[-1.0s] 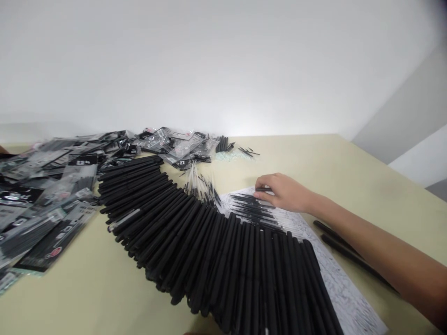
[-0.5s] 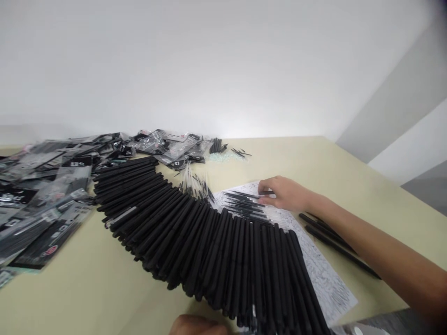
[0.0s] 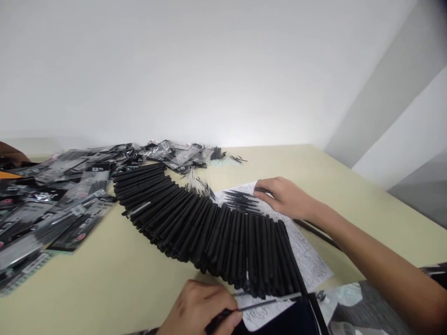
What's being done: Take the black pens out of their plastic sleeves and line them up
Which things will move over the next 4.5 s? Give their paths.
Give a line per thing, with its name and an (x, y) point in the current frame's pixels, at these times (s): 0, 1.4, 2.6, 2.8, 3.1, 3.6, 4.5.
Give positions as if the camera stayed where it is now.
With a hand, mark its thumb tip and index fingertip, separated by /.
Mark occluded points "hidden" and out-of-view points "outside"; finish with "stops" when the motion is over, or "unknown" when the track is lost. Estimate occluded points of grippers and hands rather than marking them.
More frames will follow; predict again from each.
black pen barrel: (265, 191) outside outside outside outside (279, 334) outside
black pen tip with ink refill: (241, 311) outside outside outside outside outside outside
left hand: (236, 312)/(234, 318) outside outside outside outside outside/(251, 324) outside/(251, 322)
right hand: (255, 193)/(258, 199) outside outside/(337, 313) outside/(323, 321) outside/(316, 325) outside/(278, 321) outside/(299, 322)

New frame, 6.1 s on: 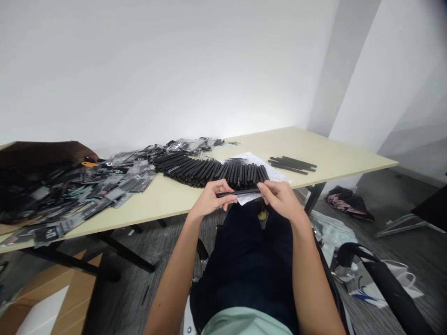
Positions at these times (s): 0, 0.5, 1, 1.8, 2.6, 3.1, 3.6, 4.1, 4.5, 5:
left hand: (238, 197)/(229, 195) (238, 193)/(230, 195) (235, 191)/(228, 193) (236, 193)/(227, 194) (236, 191)/(227, 194) (238, 195)/(228, 195) (238, 195)/(228, 194) (236, 193)/(232, 191) (235, 191)/(238, 189) (240, 194)/(237, 196)
right hand: (259, 185)/(266, 201) (256, 187)/(257, 193) (254, 188)/(254, 190) (253, 186)/(259, 202) (253, 188)/(253, 192) (254, 183)/(259, 202) (255, 184)/(260, 202) (273, 174)/(273, 195) (267, 177)/(267, 192) (261, 180)/(260, 190)

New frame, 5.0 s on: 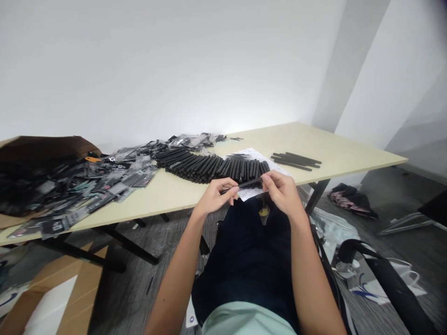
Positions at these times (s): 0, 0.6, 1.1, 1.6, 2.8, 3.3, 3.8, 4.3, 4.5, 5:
black pen barrel: (249, 182) (250, 187) (247, 188) (244, 183) (169, 162) hidden hidden hidden hidden hidden
black pen: hidden hidden hidden hidden hidden hidden hidden (298, 160) (298, 150) (244, 191)
left hand: (241, 189)/(239, 192) (243, 193)/(241, 192) (240, 192)/(239, 189) (233, 188)/(234, 183) (173, 159)/(173, 158) (153, 155)/(152, 148) (153, 153)/(159, 151) (184, 158)/(191, 158) (239, 181)/(245, 182) (239, 191)/(225, 197)
right hand: (263, 176)/(262, 186) (262, 180)/(272, 198) (256, 181)/(264, 197) (264, 176)/(266, 193) (297, 174)/(294, 184) (296, 176)/(293, 186) (296, 161)/(299, 156) (291, 161)/(291, 164) (303, 155)/(301, 153) (244, 193)/(239, 198)

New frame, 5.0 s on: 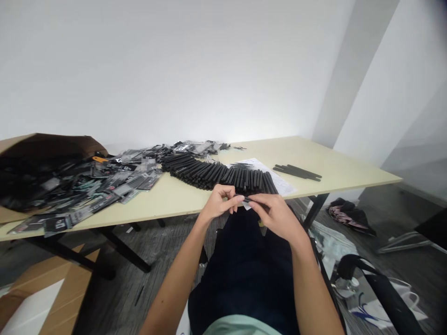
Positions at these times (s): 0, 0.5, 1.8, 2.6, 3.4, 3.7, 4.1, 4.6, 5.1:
left hand: (245, 200)/(231, 204) (247, 200)/(241, 211) (247, 200)/(251, 203) (250, 204)/(247, 205) (246, 201)/(237, 211) (245, 200)/(235, 211) (244, 199)/(233, 210) (247, 203)/(240, 210) (244, 205)/(232, 214)
right hand: (250, 202)/(245, 206) (246, 204)/(244, 212) (249, 204)/(247, 201) (260, 200)/(263, 212) (256, 200)/(258, 210) (254, 200)/(254, 207) (254, 201)/(253, 209) (253, 199)/(258, 211) (251, 204)/(253, 214)

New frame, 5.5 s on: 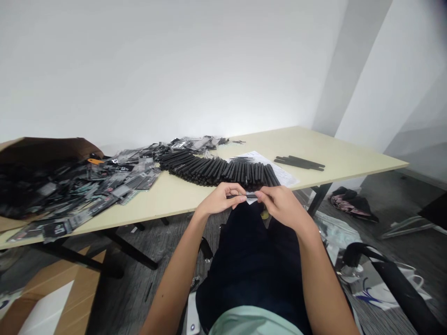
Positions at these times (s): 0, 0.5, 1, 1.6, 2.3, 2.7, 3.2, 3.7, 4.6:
black pen: (250, 195) (251, 196) (252, 194) (253, 192) (256, 191) (256, 193) (253, 194) (261, 189) (253, 193)
left hand: (249, 198)/(246, 199) (247, 195)/(240, 208) (244, 189)/(247, 199) (246, 191)/(242, 206) (246, 191)/(242, 206) (247, 192)/(238, 206) (250, 196)/(241, 207) (246, 192)/(250, 196) (249, 198)/(246, 200)
right hand: (257, 192)/(262, 205) (257, 196)/(257, 199) (264, 191)/(266, 198) (265, 189)/(265, 193) (262, 193)/(264, 186) (267, 193)/(263, 192) (260, 191)/(267, 202) (274, 185)/(274, 183) (260, 190)/(265, 202)

